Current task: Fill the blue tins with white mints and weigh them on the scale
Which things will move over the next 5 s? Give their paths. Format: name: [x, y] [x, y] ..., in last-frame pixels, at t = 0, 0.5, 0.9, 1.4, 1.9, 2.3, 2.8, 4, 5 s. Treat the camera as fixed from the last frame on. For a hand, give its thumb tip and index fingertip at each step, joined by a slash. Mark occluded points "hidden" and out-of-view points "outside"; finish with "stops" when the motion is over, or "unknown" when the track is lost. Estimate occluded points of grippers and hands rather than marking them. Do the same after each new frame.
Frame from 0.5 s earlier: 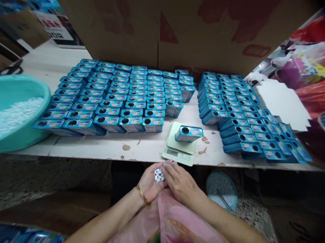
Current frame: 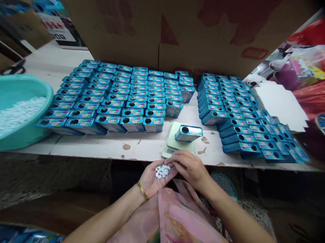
handful of white mints: [162, 171] [163, 172] [162, 176] [166, 163] [153, 167] [147, 169] [146, 170] [165, 157] [156, 164]
left hand: [164, 161]/[170, 160] [164, 162]/[172, 160] [165, 164]/[173, 163] [166, 153]/[172, 151] [155, 158]/[162, 155] [149, 160]/[156, 156] [147, 161]/[154, 157] [168, 146]/[174, 144] [160, 154]/[167, 151]
right hand: [176, 162]/[170, 160] [185, 146]/[179, 142] [166, 183]/[163, 175] [178, 155]/[172, 152] [189, 128]/[184, 125] [187, 130]/[183, 128] [192, 130]/[187, 128] [177, 156]/[171, 150] [198, 135]/[187, 128]

